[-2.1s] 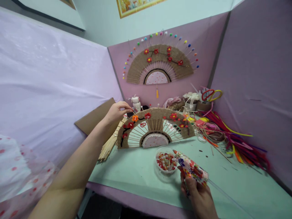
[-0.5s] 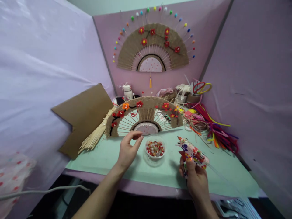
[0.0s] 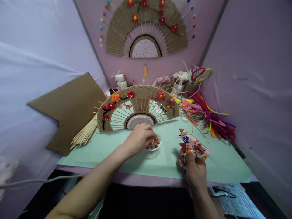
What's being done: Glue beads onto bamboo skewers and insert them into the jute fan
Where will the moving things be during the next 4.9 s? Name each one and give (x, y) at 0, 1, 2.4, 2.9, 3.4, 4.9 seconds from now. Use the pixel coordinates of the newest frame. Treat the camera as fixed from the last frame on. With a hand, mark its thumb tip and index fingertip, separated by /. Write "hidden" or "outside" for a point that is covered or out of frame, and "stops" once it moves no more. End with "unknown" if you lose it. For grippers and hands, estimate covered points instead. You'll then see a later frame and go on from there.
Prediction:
floral-patterned hot glue gun: (193, 145) (193, 145) (165, 157) stops
small white bead: hidden (149, 135) (140, 141) (139, 143) (140, 144) (142, 143)
left hand: (154, 137)/(157, 138) (150, 136)/(148, 135) (140, 140)/(139, 140) (141, 142)/(140, 142) (142, 143)/(141, 143) (144, 143)/(142, 143)
right hand: (187, 148)/(180, 146) (187, 148)/(179, 147) (158, 166)/(155, 159) (159, 166)/(154, 162) (159, 165)/(153, 164) (159, 163)/(158, 174)

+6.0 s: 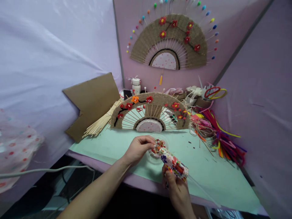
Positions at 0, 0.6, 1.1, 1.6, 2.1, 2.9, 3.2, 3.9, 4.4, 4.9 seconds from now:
floral-patterned hot glue gun: (174, 164) (174, 165) (175, 166) (177, 166) (198, 158) (195, 157) stops
small white bead: (155, 146) (155, 146) (154, 146) (153, 143) (111, 106) (125, 94) stops
left hand: (158, 146)/(154, 146) (158, 147)/(154, 147) (157, 146)/(153, 145) (156, 142)/(153, 144) (114, 106)/(111, 106) (125, 94)/(124, 94) stops
right hand: (167, 169)/(163, 179) (167, 170)/(161, 172) (168, 170)/(161, 171) (170, 169)/(162, 168) (191, 159)/(184, 158) (189, 158)/(182, 158) (188, 159)/(181, 157) (189, 159)/(181, 160) stops

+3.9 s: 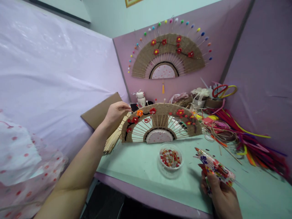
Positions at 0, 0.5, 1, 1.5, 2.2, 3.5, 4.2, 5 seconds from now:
floral-patterned hot glue gun: (215, 168) (215, 168) (215, 168) (215, 167) (214, 167) (212, 166) (211, 176) (182, 175)
small red bead: hidden hidden hidden hidden hidden hidden (145, 145) (151, 153)
left hand: (132, 109)/(130, 110) (131, 109)/(130, 110) (130, 109)/(130, 110) (127, 107)/(128, 104) (159, 145)/(162, 143) (175, 155)/(177, 156) (144, 147)/(144, 146) (151, 154)/(150, 151)
right hand: (208, 170)/(201, 172) (208, 171)/(201, 173) (208, 171)/(201, 174) (208, 170)/(201, 173) (209, 169)/(199, 166) (205, 171)/(198, 168) (202, 180)/(192, 173) (173, 186)/(170, 180)

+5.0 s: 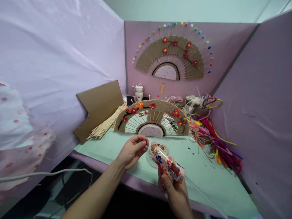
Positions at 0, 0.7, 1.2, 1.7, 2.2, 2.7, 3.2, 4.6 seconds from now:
small red bead: (147, 142) (149, 146) (147, 148) (147, 147) (149, 148) stops
left hand: (148, 143)/(146, 140) (150, 146)/(147, 145) (149, 146)/(147, 147) (149, 145)/(146, 147) (150, 148)/(148, 149) stops

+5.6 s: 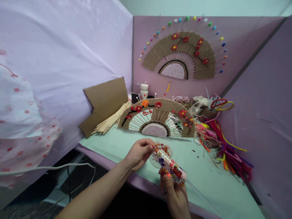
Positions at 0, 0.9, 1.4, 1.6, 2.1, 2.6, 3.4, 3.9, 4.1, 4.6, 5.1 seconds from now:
floral-patterned hot glue gun: (171, 167) (203, 165) (202, 165) (202, 165) (202, 166) (202, 166) stops
small red bead: (153, 147) (189, 88) (180, 94) (179, 95) (179, 96) (177, 95) (178, 96) stops
left hand: (155, 146)/(151, 148) (194, 91)/(186, 87) (182, 97)/(176, 95) (182, 98)/(176, 95) (180, 97)/(175, 96) (179, 97)/(175, 95) (180, 98)/(176, 96) (179, 97)/(176, 96) (180, 97)/(177, 96) stops
right hand: (165, 173)/(159, 172) (200, 168)/(189, 163) (198, 168)/(186, 169) (198, 168)/(187, 174) (199, 169)/(189, 177) (198, 169)/(187, 174) (198, 169)/(186, 167) (197, 169)/(186, 165) (196, 169)/(186, 165) (198, 169)/(187, 165) (196, 169)/(185, 165)

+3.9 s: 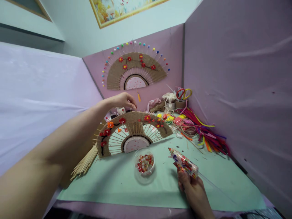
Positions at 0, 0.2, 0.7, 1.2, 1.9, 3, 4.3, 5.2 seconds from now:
left hand: (136, 109)/(135, 108) (136, 108)/(136, 107) (137, 109)/(136, 108) (137, 108)/(136, 108) (137, 108)/(136, 108) (105, 105)/(107, 101) (141, 160)/(139, 164) (142, 163)/(141, 166)
right hand: (179, 169)/(174, 168) (179, 169)/(174, 168) (179, 169)/(174, 169) (178, 169)/(174, 169) (178, 169)/(174, 167) (180, 169)/(177, 178) (179, 169)/(178, 169) (178, 169)/(176, 167)

